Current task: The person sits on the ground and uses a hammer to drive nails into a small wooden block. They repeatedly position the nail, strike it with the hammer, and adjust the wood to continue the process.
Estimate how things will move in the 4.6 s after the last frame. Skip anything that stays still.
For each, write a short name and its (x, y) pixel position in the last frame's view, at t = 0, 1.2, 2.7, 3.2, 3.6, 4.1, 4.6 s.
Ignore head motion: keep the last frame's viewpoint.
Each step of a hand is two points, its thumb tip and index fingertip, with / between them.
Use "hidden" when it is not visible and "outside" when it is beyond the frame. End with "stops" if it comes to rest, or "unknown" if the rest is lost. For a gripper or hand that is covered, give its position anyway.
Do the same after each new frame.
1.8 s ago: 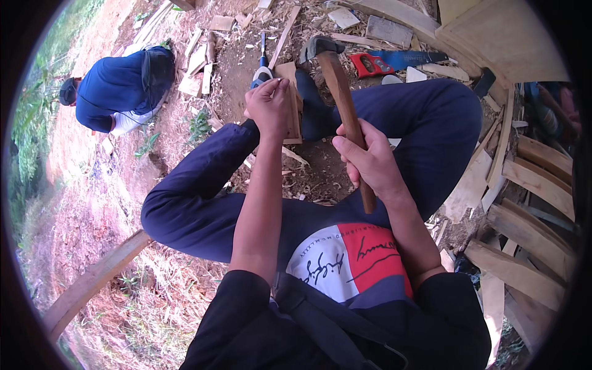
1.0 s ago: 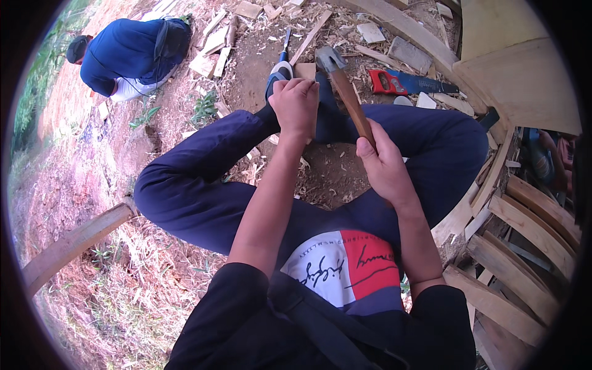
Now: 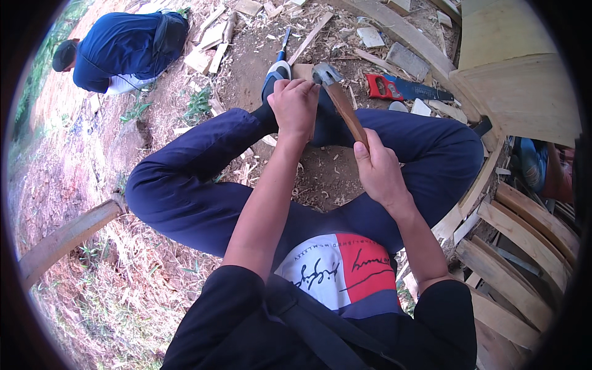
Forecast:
claw hammer with wooden handle: (345, 109) (346, 107) (355, 102) (364, 101) (364, 99) (351, 103) (379, 97)
left hand: (317, 86)/(312, 85) (319, 87)/(314, 86) (321, 92)/(292, 67) (319, 112)/(280, 85) stops
right hand: (359, 142)/(360, 134) (361, 138)/(362, 128) (371, 131)/(361, 131) (373, 133)/(369, 128) (374, 133)/(369, 126) (370, 133)/(367, 130) (385, 142)/(372, 132)

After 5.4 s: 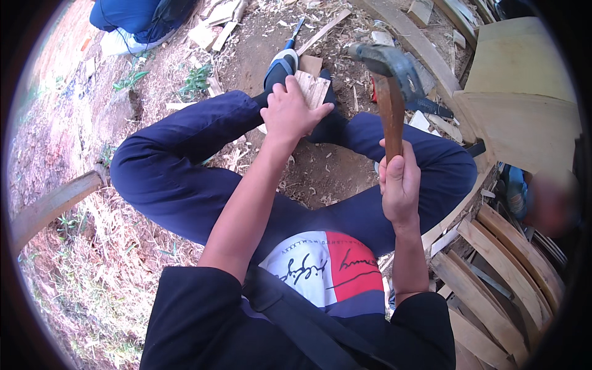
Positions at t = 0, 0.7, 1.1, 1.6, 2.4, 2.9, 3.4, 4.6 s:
claw hammer with wooden handle: (390, 109) (385, 120) (382, 119) (354, 116) (374, 107) (366, 108) (351, 114) (350, 110)
U-shaped nailed wooden assembly: (312, 92) (298, 109) (299, 110) (302, 110) (306, 112) (307, 100) (306, 98) (307, 95)
left hand: (327, 107)/(288, 79) (323, 89)/(309, 83) (326, 86)/(324, 80) (323, 86)/(320, 80) (327, 85)/(325, 79) (319, 103)/(293, 67) (318, 119)/(287, 94) (317, 117)/(289, 99)
right hand: (394, 153)/(381, 144) (390, 152)/(373, 150) (386, 150)/(371, 148) (363, 149)/(360, 145) (369, 149)/(367, 143) (376, 144)/(370, 140) (366, 146)/(365, 138) (363, 144)/(361, 139)

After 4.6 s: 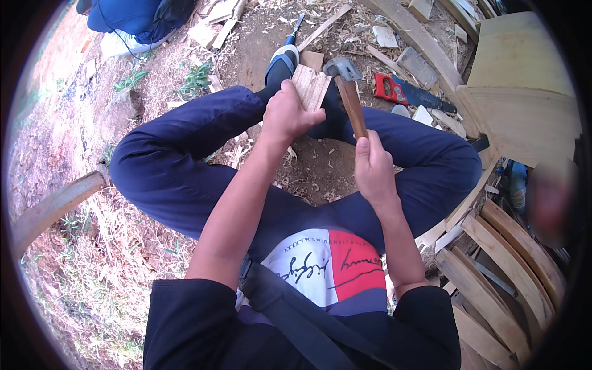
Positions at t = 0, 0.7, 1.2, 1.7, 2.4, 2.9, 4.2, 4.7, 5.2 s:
claw hammer with wooden handle: (352, 105) (348, 113) (369, 111) (412, 124) (411, 124) (349, 107) (355, 100) (350, 99) (421, 113)
left hand: (320, 112)/(291, 95) (320, 112)/(290, 94) (321, 112)/(291, 96) (320, 111)/(290, 96) (320, 111)/(290, 96) (321, 110)/(291, 95) (321, 108)/(289, 93) (320, 113)/(286, 96) (304, 114)/(275, 86)
right hand: (366, 139)/(364, 134) (364, 147)/(361, 140) (371, 152)/(359, 147) (377, 153)/(364, 143) (385, 153)/(373, 139) (368, 142)/(365, 138) (365, 129)/(365, 131) (370, 125)/(367, 126) (407, 124)/(395, 129)

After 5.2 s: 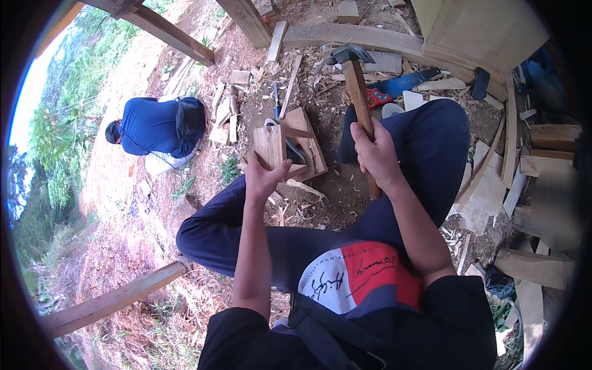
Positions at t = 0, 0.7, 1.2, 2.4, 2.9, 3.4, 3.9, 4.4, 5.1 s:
claw hammer with wooden handle: (361, 106) (352, 121) (330, 136) (305, 152) (315, 150) (355, 106) (348, 120) (350, 135) (345, 181)
U-shaped nailed wooden assembly: (276, 152) (279, 181) (301, 205) (313, 195) (316, 185) (264, 272) outside stops
left hand: (290, 164)/(266, 155) (273, 239)/(243, 185) (261, 236)/(243, 190) (272, 189)/(276, 196) (291, 198)/(273, 192) (189, 298)/(201, 285) (200, 314)/(209, 304) (206, 242)/(204, 252) (196, 248)/(195, 249)
right hand: (353, 124)/(353, 134) (344, 122)/(335, 124) (328, 169)/(324, 155) (323, 168)/(320, 149) (322, 171)/(325, 155) (352, 124)/(355, 117) (345, 132)/(346, 127) (352, 148)/(354, 146) (346, 190)/(348, 178)

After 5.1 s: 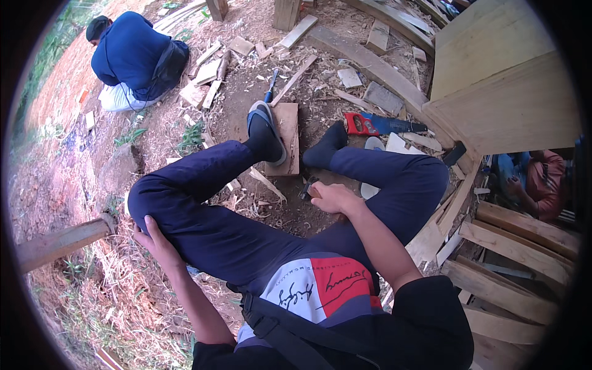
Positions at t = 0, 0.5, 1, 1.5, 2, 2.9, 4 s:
claw hammer with wooden handle: (317, 192) (314, 209) (304, 205) (300, 207) (296, 207) (300, 213) (301, 214)
left hand: (146, 218)/(139, 217) (175, 213)/(154, 200) (177, 221)/(152, 208) (223, 197)/(183, 181) (170, 202)/(142, 195) (181, 211)/(152, 201) (174, 209)/(148, 202)
right hand: (317, 202)/(319, 191) (300, 233)/(306, 221) (291, 222)/(296, 212) (293, 223)/(295, 213) (285, 233)/(280, 222) (286, 241)/(287, 230) (289, 243)/(288, 227)

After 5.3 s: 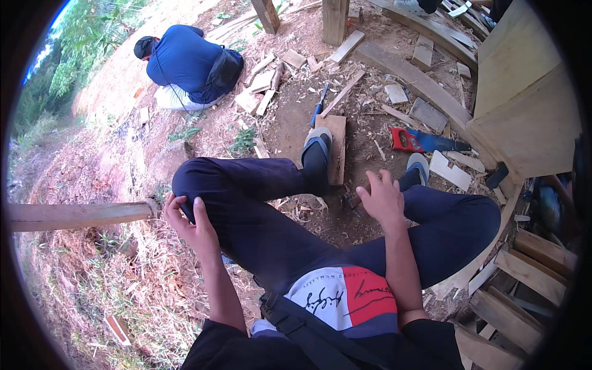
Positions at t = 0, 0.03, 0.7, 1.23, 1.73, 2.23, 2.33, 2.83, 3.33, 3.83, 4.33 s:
claw hammer with wooden handle: (361, 196) (363, 194) (371, 163) stops
short wide wooden board: (262, 81) (262, 81) (262, 81) (262, 81) (265, 79) (259, 88) (261, 89) (314, 124) (296, 129) (319, 140) (310, 143)
long pale wooden plank: (347, 46) (347, 46) (347, 46) (347, 46) (346, 49) (359, 67) (372, 75) (415, 63) (349, 126) (296, 92) (318, 112)
left hand: (193, 198)/(185, 196) (188, 198)/(184, 196) (250, 107)/(247, 111) (260, 100)/(262, 96) (265, 98)/(266, 92) (252, 89)/(252, 79) (250, 86)/(250, 74) (302, 124)/(318, 104) (293, 123)/(287, 119) (274, 119)/(271, 95) (290, 133)/(295, 111)
right hand: (364, 189)/(377, 172) (370, 182)/(384, 168) (348, 89)/(350, 88) (348, 63)/(336, 54) (342, 64)/(338, 54) (376, 68)/(381, 69) (391, 78)/(393, 80) (436, 106)/(437, 95) (337, 156)/(343, 129) (319, 154)/(327, 143) (312, 154)/(319, 144)

